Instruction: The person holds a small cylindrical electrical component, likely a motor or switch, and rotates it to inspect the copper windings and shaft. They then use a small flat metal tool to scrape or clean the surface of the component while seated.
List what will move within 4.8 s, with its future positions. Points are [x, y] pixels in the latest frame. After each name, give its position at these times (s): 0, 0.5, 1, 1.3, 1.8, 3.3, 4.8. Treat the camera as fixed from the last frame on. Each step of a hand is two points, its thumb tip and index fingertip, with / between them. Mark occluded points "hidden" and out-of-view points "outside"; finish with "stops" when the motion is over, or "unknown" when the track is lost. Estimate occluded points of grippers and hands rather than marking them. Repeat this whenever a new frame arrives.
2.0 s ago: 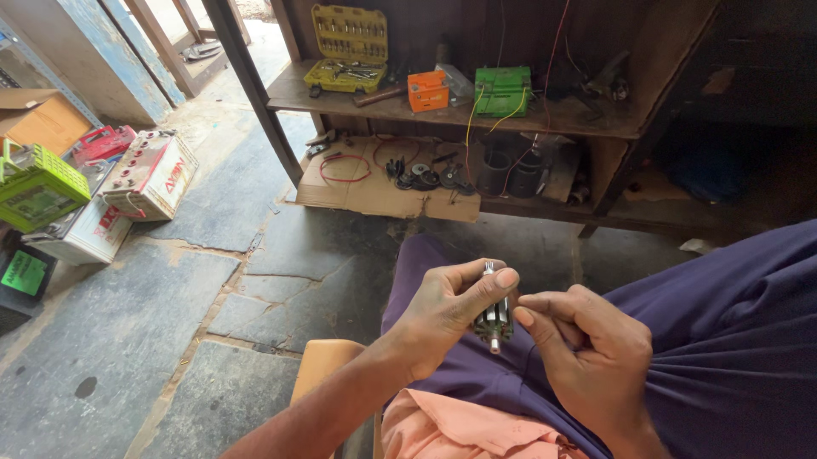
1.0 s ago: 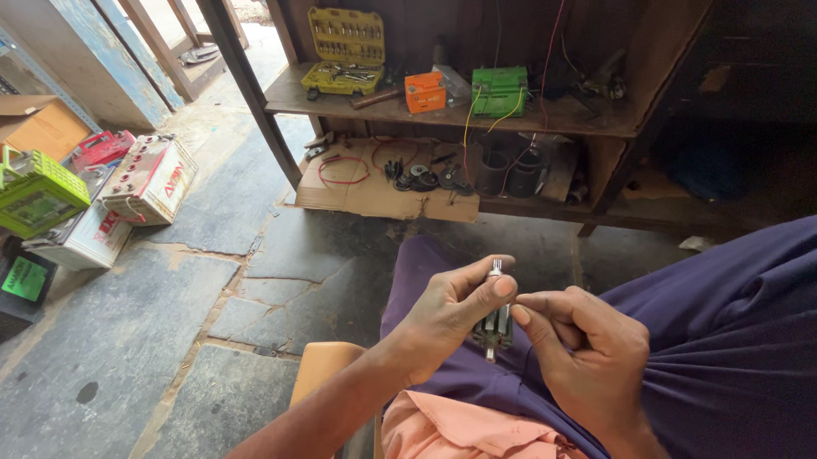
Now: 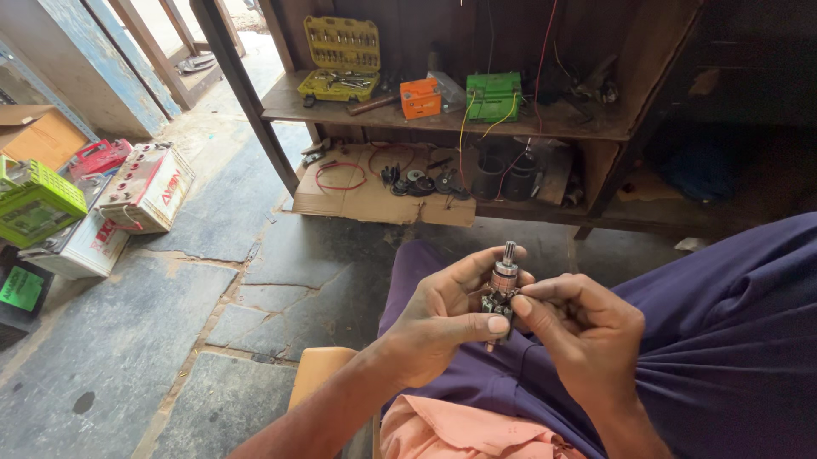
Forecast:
small motor armature with copper commutator: [500, 296] [502, 303] [491, 299] [473, 271] [464, 260] [497, 301] [506, 313]
left hand: [501, 324]/[515, 252] [500, 339]/[513, 267] [489, 337]/[502, 254] [461, 279]/[474, 219] [456, 253]/[464, 224] [501, 301]/[513, 251] [506, 347]/[536, 282]
right hand: [522, 300]/[527, 290] [530, 305]/[531, 295] [527, 306]/[524, 290] [505, 305]/[500, 288] [494, 321]/[492, 303] [518, 302]/[528, 290] [529, 312]/[541, 304]

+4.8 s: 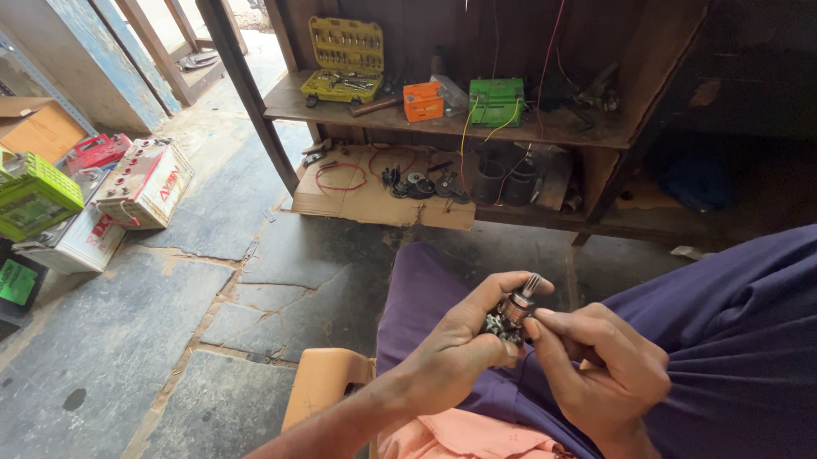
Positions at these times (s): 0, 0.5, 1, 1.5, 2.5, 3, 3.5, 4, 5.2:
small motor armature with copper commutator: [511, 316] [500, 310] [504, 313] [488, 304] [458, 272] [465, 279] [473, 290] [484, 316] [497, 319]
left hand: [510, 350]/[541, 286] [495, 342]/[522, 264] [501, 347]/[526, 268] [489, 337]/[507, 261] [450, 263]/[453, 233] [454, 251]/[467, 255] [466, 260]/[448, 236] [506, 286]/[496, 260] [516, 341]/[515, 269]
right hand: [534, 316]/[547, 308] [533, 318]/[548, 315] [535, 316]/[536, 308] [526, 320]/[526, 306] [488, 334]/[487, 328] [494, 345]/[488, 325] [496, 350]/[492, 335] [508, 336]/[507, 322] [524, 318]/[532, 305]

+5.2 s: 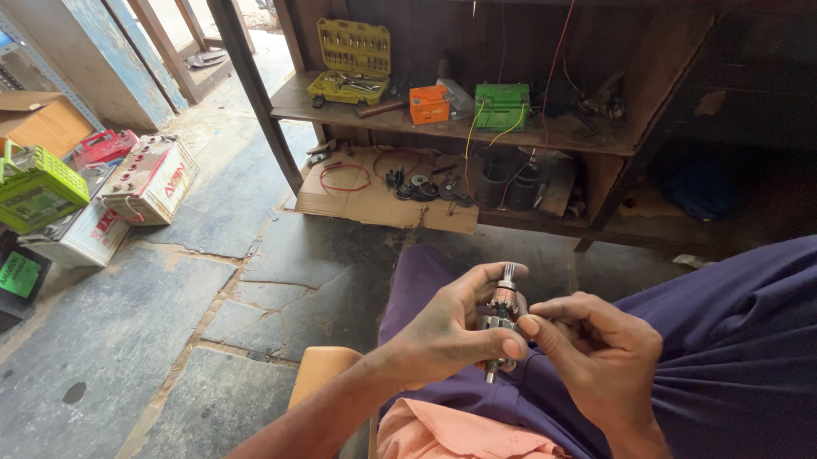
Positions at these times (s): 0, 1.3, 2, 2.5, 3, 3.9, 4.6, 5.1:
small motor armature with copper commutator: [500, 321] [516, 329] [489, 289] [477, 272] [492, 315] [496, 314] [502, 299] [509, 308]
left hand: [520, 344]/[519, 272] [518, 368]/[544, 296] [474, 294]/[484, 217] [466, 259]/[471, 228] [500, 285]/[507, 282] [512, 300]/[521, 279] [521, 334]/[529, 256] [516, 348]/[529, 283]
right hand: [528, 321]/[536, 309] [543, 319]/[544, 307] [523, 323]/[525, 303] [510, 328]/[510, 315] [514, 325]/[521, 310] [517, 309]/[522, 298] [521, 304]/[527, 290] [533, 304]/[527, 289]

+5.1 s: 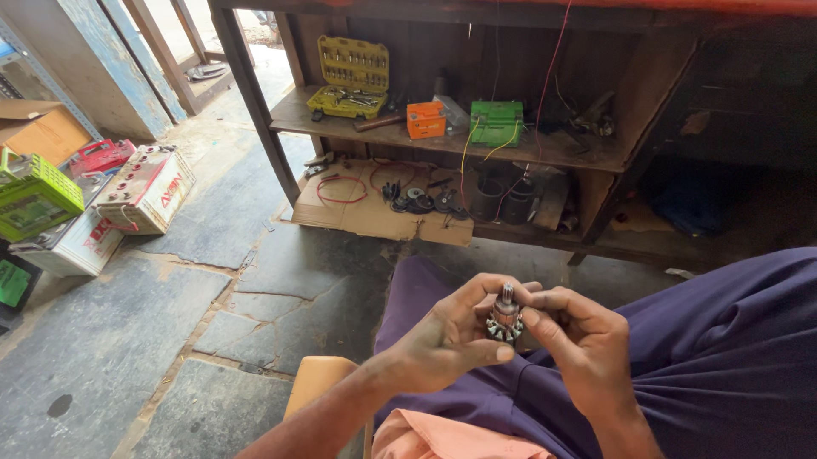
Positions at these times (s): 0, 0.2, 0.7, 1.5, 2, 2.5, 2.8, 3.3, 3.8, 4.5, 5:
small motor armature with copper commutator: [504, 319] [502, 328] [485, 300] [462, 274] [483, 308] [485, 329] [495, 325] [499, 317] [501, 312] [484, 314] [473, 295]
left hand: [511, 358]/[524, 295] [503, 366]/[526, 307] [483, 326]/[484, 257] [459, 267]/[461, 236] [483, 278]/[491, 284] [493, 289]/[506, 320] [503, 307]/[518, 302] [511, 342]/[519, 269] [504, 347]/[523, 273] [483, 346]/[508, 286] [463, 305]/[479, 239]
right hand: [528, 316]/[522, 301] [530, 317]/[522, 306] [518, 315]/[510, 307] [493, 330]/[489, 316] [511, 320]/[512, 304] [511, 317]/[521, 303] [521, 306]/[527, 298] [515, 312]/[524, 304] [526, 311]/[527, 301] [514, 316]/[509, 311] [501, 326]/[494, 298]

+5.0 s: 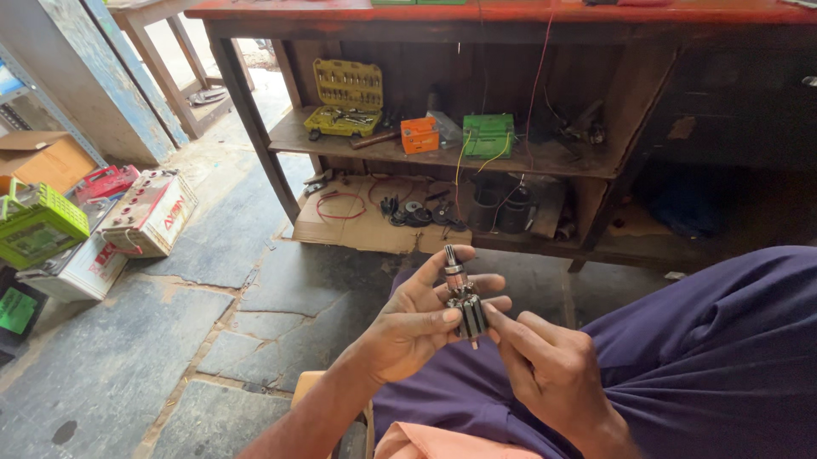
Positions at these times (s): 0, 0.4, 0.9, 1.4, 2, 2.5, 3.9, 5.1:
small motor armature with copper commutator: [465, 302] [460, 287] [461, 293] [468, 308] [463, 290] [470, 298] [491, 314] [486, 340]
left hand: [455, 312]/[469, 247] [449, 280]/[461, 244] [448, 297]/[462, 239] [466, 335]/[477, 269] [465, 310]/[465, 233] [474, 298]/[473, 257] [500, 347]/[503, 282] [482, 370]/[512, 326]
right hand: [494, 331]/[486, 304] [482, 334]/[485, 321] [478, 344]/[478, 334] [480, 345]/[483, 333] [482, 344]/[479, 329] [483, 340]/[483, 327] [504, 326]/[509, 317] [516, 329]/[514, 321]

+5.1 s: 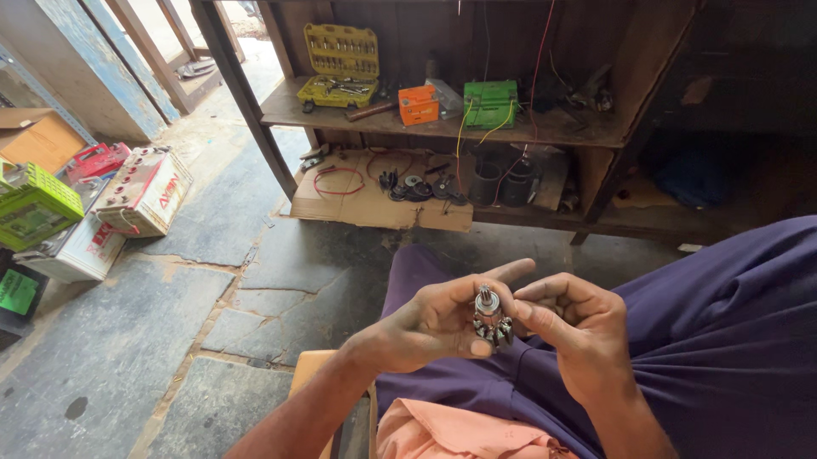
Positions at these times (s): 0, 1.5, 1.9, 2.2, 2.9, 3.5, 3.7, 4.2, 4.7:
small motor armature with copper commutator: [490, 320] [475, 275] [483, 288] [481, 297] [494, 303] [500, 314] [502, 313] [504, 323] [497, 321]
left hand: [486, 351]/[518, 304] [456, 267]/[484, 244] [471, 273]/[494, 267] [478, 277]/[493, 283] [493, 297]/[515, 280] [500, 356]/[533, 279] [506, 353]/[531, 291] [496, 360]/[530, 307] [475, 352]/[514, 294]
right hand: [521, 307]/[519, 298] [503, 317]/[503, 301] [507, 326]/[505, 316] [513, 325]/[509, 312] [512, 312]/[523, 294] [517, 316]/[528, 300] [526, 313]/[544, 304] [534, 316]/[548, 311] [529, 313]/[541, 306]

